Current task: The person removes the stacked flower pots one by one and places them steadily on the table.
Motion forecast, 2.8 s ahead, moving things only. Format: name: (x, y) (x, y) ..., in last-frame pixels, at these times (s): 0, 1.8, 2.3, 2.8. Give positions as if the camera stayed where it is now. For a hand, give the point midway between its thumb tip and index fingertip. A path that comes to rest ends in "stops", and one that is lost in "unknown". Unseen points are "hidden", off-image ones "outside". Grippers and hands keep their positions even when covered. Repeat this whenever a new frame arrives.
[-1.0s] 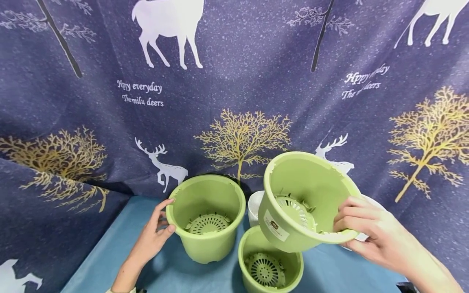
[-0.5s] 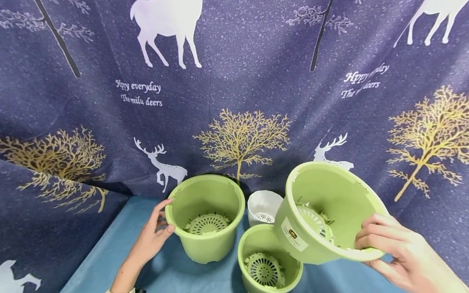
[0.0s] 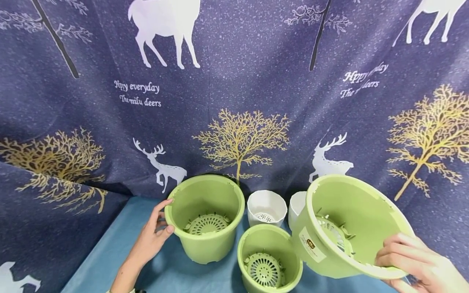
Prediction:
large green flower pot: (350, 229) hidden (346, 262) hidden

